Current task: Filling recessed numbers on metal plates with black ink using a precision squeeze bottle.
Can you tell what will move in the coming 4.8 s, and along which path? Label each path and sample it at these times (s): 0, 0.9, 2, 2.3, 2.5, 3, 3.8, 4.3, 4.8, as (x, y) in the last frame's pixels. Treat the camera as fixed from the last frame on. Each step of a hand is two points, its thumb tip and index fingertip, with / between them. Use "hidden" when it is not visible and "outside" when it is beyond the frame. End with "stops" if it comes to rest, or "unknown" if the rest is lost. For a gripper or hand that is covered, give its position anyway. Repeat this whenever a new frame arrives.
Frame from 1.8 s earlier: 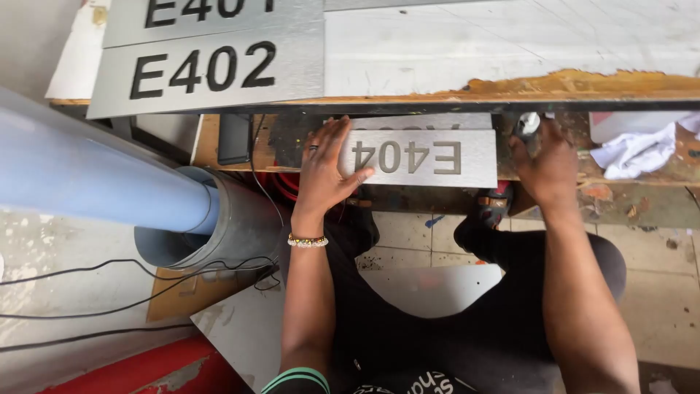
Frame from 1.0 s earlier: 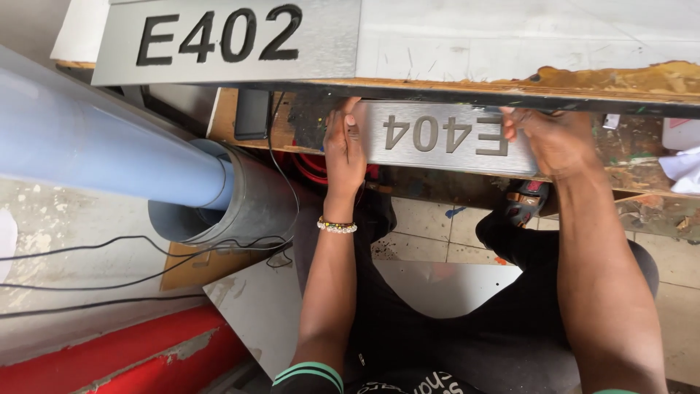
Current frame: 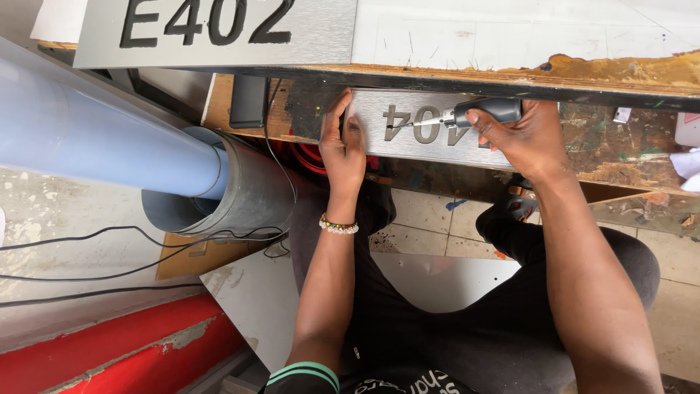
needle-tip squeeze bottle of black ink: (485, 113) (487, 117) (507, 107) (499, 105) (492, 104) (490, 107) (521, 114) (523, 110) (532, 109)
right hand: (480, 121)/(482, 105) (479, 124)/(486, 112) (497, 105)/(507, 134) (489, 102)/(497, 131) (480, 102)/(493, 134) (481, 106)/(491, 135) (506, 109)/(511, 130) (511, 104)/(517, 119) (526, 99)/(529, 135)

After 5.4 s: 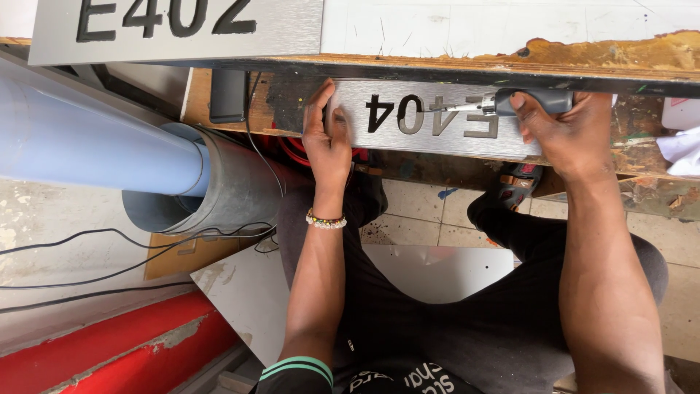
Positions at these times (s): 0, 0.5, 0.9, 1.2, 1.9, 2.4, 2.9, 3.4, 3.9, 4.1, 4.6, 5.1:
needle-tip squeeze bottle of black ink: (528, 103) (534, 110) (524, 114) (515, 115) (546, 103) (558, 102) (570, 104) (578, 106) (567, 111) (564, 114) (555, 116) (551, 112)
right hand: (512, 96)/(521, 122) (518, 105)/(524, 126) (507, 112)/(514, 119) (498, 113)/(504, 122) (528, 98)/(532, 115) (543, 93)/(564, 112) (554, 100)/(580, 111) (559, 98)/(573, 117) (547, 107)/(555, 125) (545, 111)/(554, 129) (534, 113)/(550, 144) (532, 105)/(545, 138)

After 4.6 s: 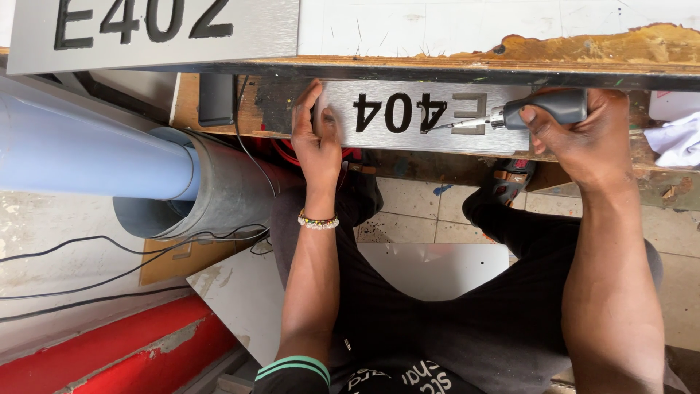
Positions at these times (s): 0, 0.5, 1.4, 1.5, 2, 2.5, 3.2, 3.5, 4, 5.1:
needle-tip squeeze bottle of black ink: (541, 111) (537, 106) (558, 97) (569, 97) (595, 98) (613, 105) (603, 110) (593, 110) (612, 109) (600, 117)
right hand: (520, 107)/(537, 138) (518, 99)/(532, 132) (542, 90)/(543, 98) (558, 90)/(558, 107) (582, 88)/(583, 107) (590, 91)/(611, 133) (584, 101)/(593, 126) (574, 100)/(581, 128) (588, 99)/(612, 136) (579, 112)/(588, 139)

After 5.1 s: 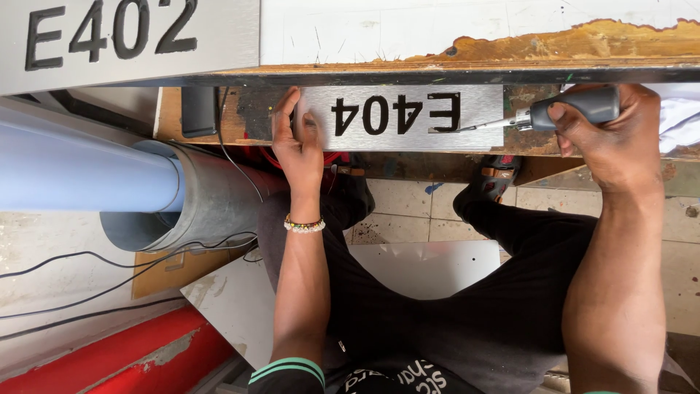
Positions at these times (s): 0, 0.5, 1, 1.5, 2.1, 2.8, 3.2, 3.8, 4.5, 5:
brushed metal plate marked E404: (399, 117) (399, 117) (400, 118) (399, 117) (400, 117) (401, 115) (400, 117) (398, 117) (386, 161) (408, 200)
needle-tip squeeze bottle of black ink: (570, 109) (576, 109) (590, 107) (585, 106) (567, 93) (596, 90) (566, 96) (560, 100) stops
left hand: (304, 116)/(300, 94) (303, 116)/(300, 92) (304, 116)/(300, 93) (305, 117)/(301, 94) (305, 117)/(301, 93) (309, 117)/(300, 93) (306, 118)/(297, 94) (305, 149)/(290, 124) (287, 187)/(276, 171) (255, 247)/(239, 217)
right hand: (550, 105)/(560, 132) (555, 105)/(566, 128) (569, 104)/(575, 119) (565, 99)/(583, 133) (552, 84)/(556, 119) (584, 75)/(582, 90) (553, 97)/(555, 88) (509, 148)/(511, 131) (498, 201)/(488, 177) (560, 259)/(578, 229)

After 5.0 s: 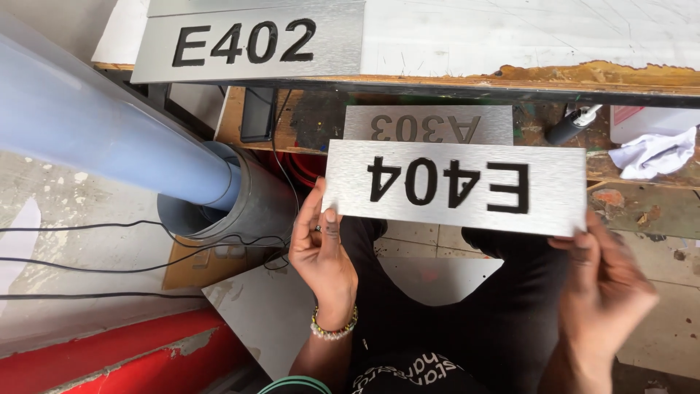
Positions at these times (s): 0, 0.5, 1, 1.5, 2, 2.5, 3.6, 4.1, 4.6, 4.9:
brushed metal plate marked E404: (454, 186) (535, 125) (518, 50) (514, 37) (511, 28) (468, 59) stops
needle-tip squeeze bottle of black ink: (569, 126) (569, 126) (569, 126) (569, 126) (569, 126) (569, 126) (529, 114) (466, 114) (460, 117) (460, 117)
left hand: (330, 213)/(315, 191) (369, 152)/(343, 120) (384, 93)/(366, 75) (403, 106)/(381, 82) (413, 107)/(387, 76) (360, 124)/(362, 113) (344, 126)/(343, 115) stops
right hand: (580, 232)/(591, 211) outside/(692, 179) (684, 86)/(668, 105) (635, 113)/(679, 93) (627, 116)/(674, 78) (565, 128)/(623, 117) (528, 106)/(528, 125) (454, 104)/(473, 145) (445, 108)/(453, 140) (446, 109)/(470, 145)

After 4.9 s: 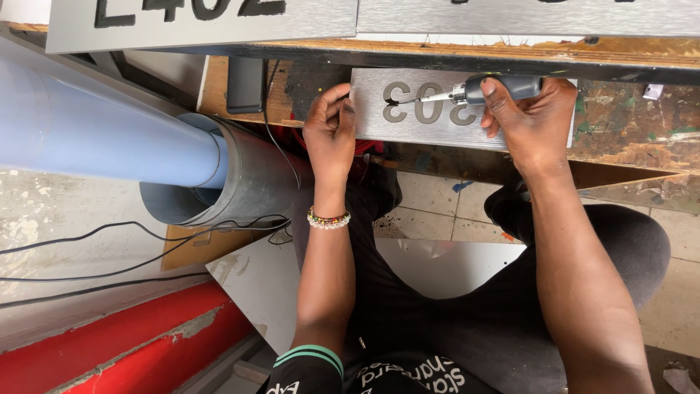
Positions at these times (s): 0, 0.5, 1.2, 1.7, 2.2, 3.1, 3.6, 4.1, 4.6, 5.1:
needle-tip squeeze bottle of black ink: (499, 89) (498, 89) (497, 90) (496, 91) (496, 97) (514, 97) (514, 87) (510, 88) (510, 89) (532, 97)
right hand: (482, 79)/(509, 130) (481, 78)/(497, 127) (481, 81)/(485, 120) (479, 84)/(485, 122) (479, 94)/(480, 109) (494, 87)/(499, 123) (496, 75)/(493, 108) (491, 75)/(501, 128) (491, 76)/(495, 117) (515, 84)/(556, 114)

